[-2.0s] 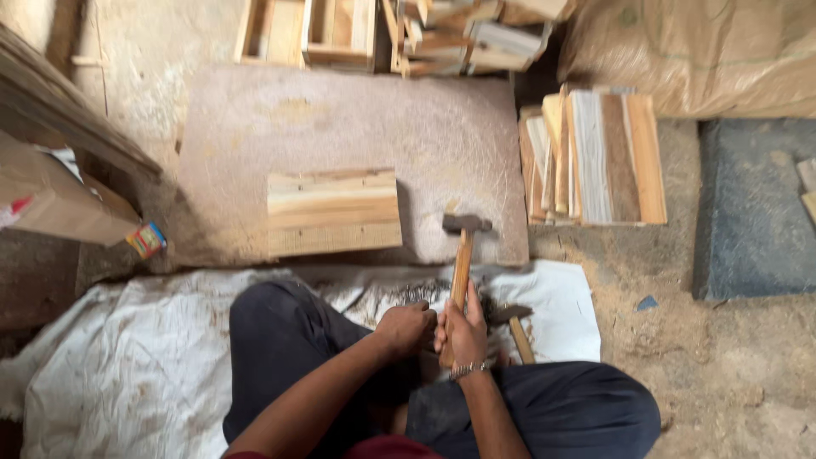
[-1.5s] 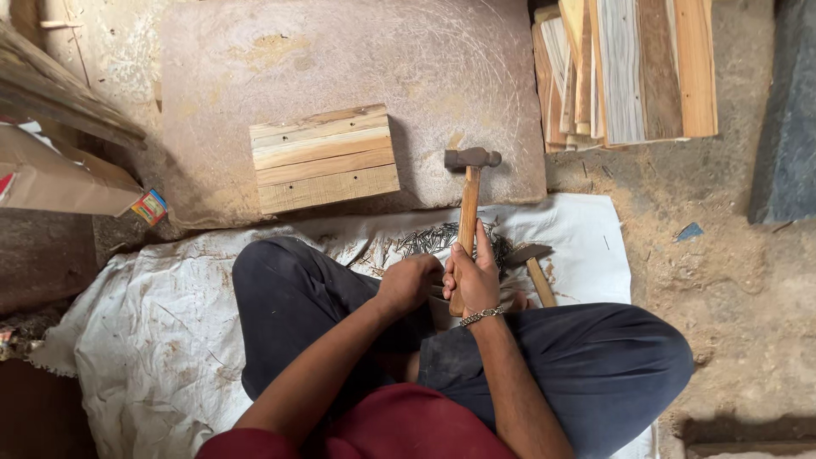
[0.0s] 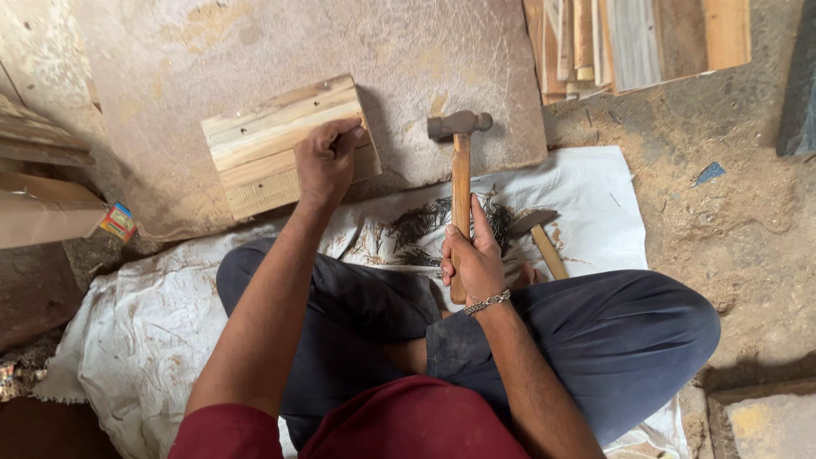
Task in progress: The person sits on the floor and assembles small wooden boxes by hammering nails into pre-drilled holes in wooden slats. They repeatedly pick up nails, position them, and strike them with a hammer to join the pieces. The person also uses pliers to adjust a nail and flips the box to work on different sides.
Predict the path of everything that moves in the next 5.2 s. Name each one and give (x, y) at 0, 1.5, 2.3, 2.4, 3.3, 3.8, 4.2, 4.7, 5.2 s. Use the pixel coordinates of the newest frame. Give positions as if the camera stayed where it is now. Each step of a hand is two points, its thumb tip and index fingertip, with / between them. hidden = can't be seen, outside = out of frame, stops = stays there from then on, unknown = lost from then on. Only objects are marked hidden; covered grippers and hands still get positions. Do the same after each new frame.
ball-peen hammer with wooden handle: (460, 185) (412, 152) (551, 44) (524, 127) (475, 176) (471, 180) (470, 181) (473, 192) (467, 198)
left hand: (358, 129)/(358, 122) (381, 134)/(335, 80) (357, 122)/(336, 86) (357, 127)/(337, 89) (440, 257)/(443, 253) (423, 230)/(420, 215) (344, 158)/(346, 155) (346, 78)/(346, 73) (343, 89)/(343, 87)
right hand: (450, 228)/(472, 195) (427, 222)/(437, 172) (488, 184)/(517, 149) (468, 196)/(477, 181) (463, 221)/(485, 184) (456, 222)/(481, 185) (455, 223)/(479, 186) (456, 232)/(479, 197) (453, 240)/(473, 205)

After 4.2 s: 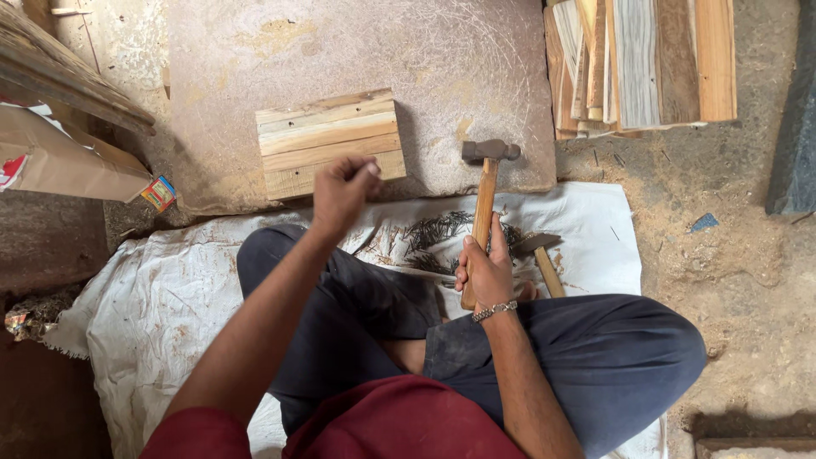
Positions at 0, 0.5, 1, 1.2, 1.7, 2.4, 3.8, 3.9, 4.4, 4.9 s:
ball-peen hammer with wooden handle: (485, 204) (486, 214) (480, 218) (482, 219) (450, 132) (429, 128) (490, 165) (481, 190) (460, 219) (463, 214)
small slatted wooden box: (329, 143) (327, 153) (325, 155) (325, 157) (333, 154) (335, 154) (345, 150) (339, 150) (327, 148) (330, 124)
left hand: (374, 169)/(376, 167) (387, 101)/(388, 97) (383, 110)/(383, 108) (385, 111)/(385, 111) (400, 116)/(385, 76) (406, 114)/(369, 60) (383, 107)/(372, 80) (376, 102)/(364, 73) (356, 128)/(353, 93) (382, 174)/(352, 84)
right hand: (467, 240)/(492, 211) (467, 247)/(492, 221) (463, 253)/(485, 227) (466, 252)/(488, 225) (450, 197)/(469, 153) (437, 184)/(444, 133) (476, 228)/(504, 190) (465, 243)/(492, 203) (444, 248)/(468, 220) (448, 248)/(471, 219)

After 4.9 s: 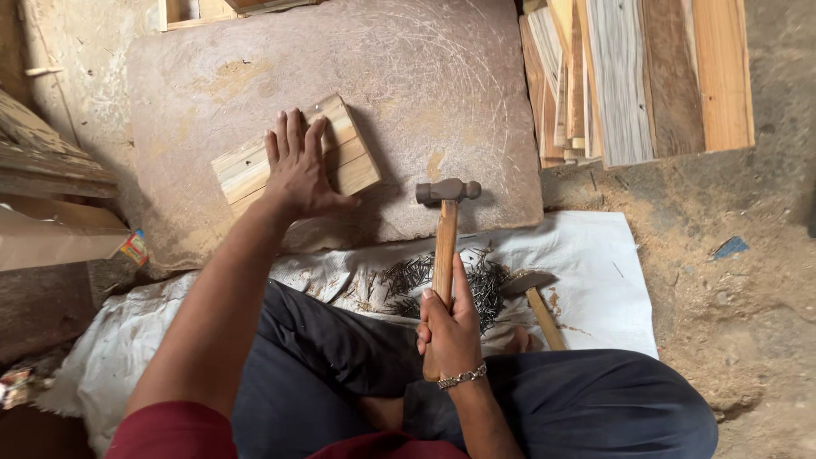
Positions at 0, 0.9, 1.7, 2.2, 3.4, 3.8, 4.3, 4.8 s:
ball-peen hammer with wooden handle: (444, 252) (449, 238) (445, 244) (436, 252) (405, 190) (408, 187) (408, 140) (555, 8)
left hand: (358, 211)/(320, 119) (431, 308)/(431, 293) (373, 214)/(380, 199) (351, 162)/(355, 157) (385, 163)/(354, 111) (392, 163)/(355, 109) (367, 151)/(345, 109) (369, 145)/(355, 114)
right hand: (426, 293)/(455, 256) (435, 275)/(463, 236) (430, 276)/(459, 237) (419, 291)/(448, 253) (419, 257)/(425, 208) (425, 255)/(431, 204) (410, 234)/(420, 191) (463, 188)/(507, 122)

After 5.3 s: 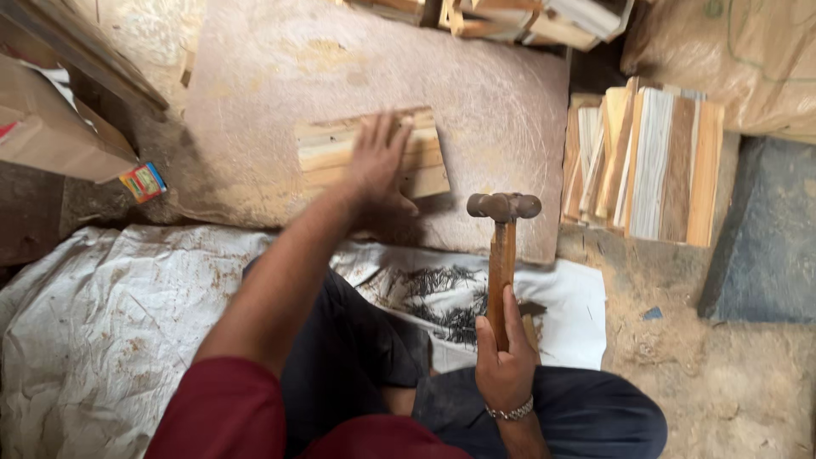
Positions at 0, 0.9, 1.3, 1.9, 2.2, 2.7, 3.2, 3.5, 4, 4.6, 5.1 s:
ball-peen hammer with wooden handle: (502, 261) (499, 192) (539, 202) (475, 270) (472, 263) (474, 262) (577, 79) (512, 136) (464, 282) (349, 165) (473, 253)
small slatted wooden box: (371, 161) (372, 164) (375, 162) (370, 159) (374, 181) (359, 136) (367, 143) (372, 140) (372, 141) (389, 136) (382, 137)
left hand: (414, 213)/(409, 124) (406, 215)/(404, 118) (409, 215)/(407, 119) (403, 215)/(402, 116) (393, 207)/(402, 138) (402, 145)/(384, 109) (389, 119)/(384, 119) (392, 124)/(388, 115) (339, 174)/(318, 140) (329, 158)/(314, 138) (320, 156)/(311, 135)
right hand: (483, 321)/(510, 290) (498, 256)/(514, 218) (562, 291)/(559, 245) (459, 313)/(484, 282) (454, 303)/(481, 273) (457, 298)/(484, 269) (516, 178)/(552, 136) (491, 206)/(518, 157) (455, 326)/(479, 286) (375, 221)/(384, 172) (460, 305)/(486, 265)

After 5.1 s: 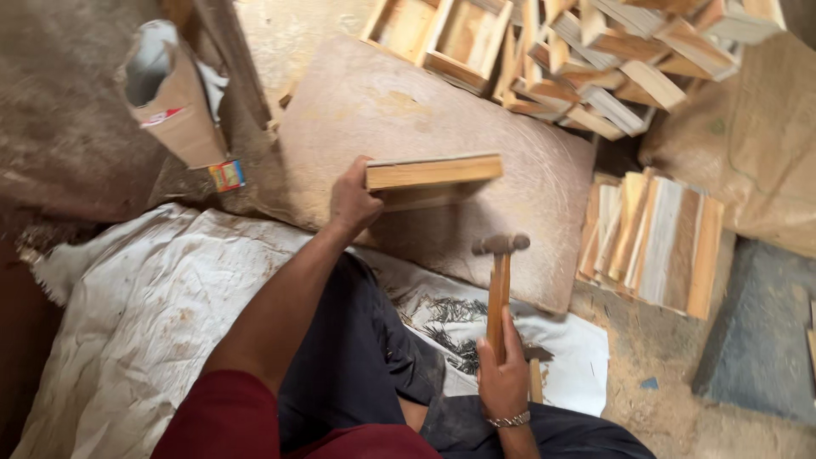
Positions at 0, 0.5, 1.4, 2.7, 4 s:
ball-peen hammer with wooden handle: (498, 291) (510, 322) (490, 306) (487, 311) (499, 313)
small slatted wooden box: (432, 180) (414, 186) (438, 215) (415, 220) (408, 232)
left hand: (379, 185)/(377, 166) (437, 262)/(432, 220) (401, 208)/(380, 181) (414, 329)/(415, 329) (463, 203)/(468, 201)
right hand: (481, 336)/(509, 304) (487, 357)/(517, 332) (474, 342)/(500, 316) (465, 330)/(503, 317) (492, 299)/(517, 288)

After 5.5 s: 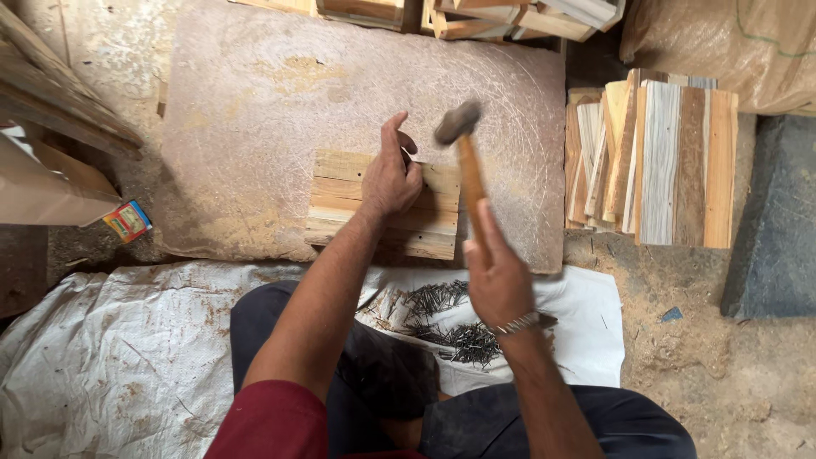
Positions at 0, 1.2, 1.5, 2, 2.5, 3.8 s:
ball-peen hammer with wooden handle: (471, 181) (497, 264) (490, 265) (494, 252) (493, 283) (494, 283)
left hand: (408, 163)/(400, 109) (416, 148)/(406, 107) (443, 261)/(437, 240) (450, 320)/(447, 313) (463, 333)/(462, 326) (358, 150)/(362, 144)
right hand: (478, 246)/(498, 210) (483, 302)/(516, 269) (479, 289)/(497, 266) (473, 272)/(492, 254) (491, 271)/(521, 252) (477, 300)/(508, 274)

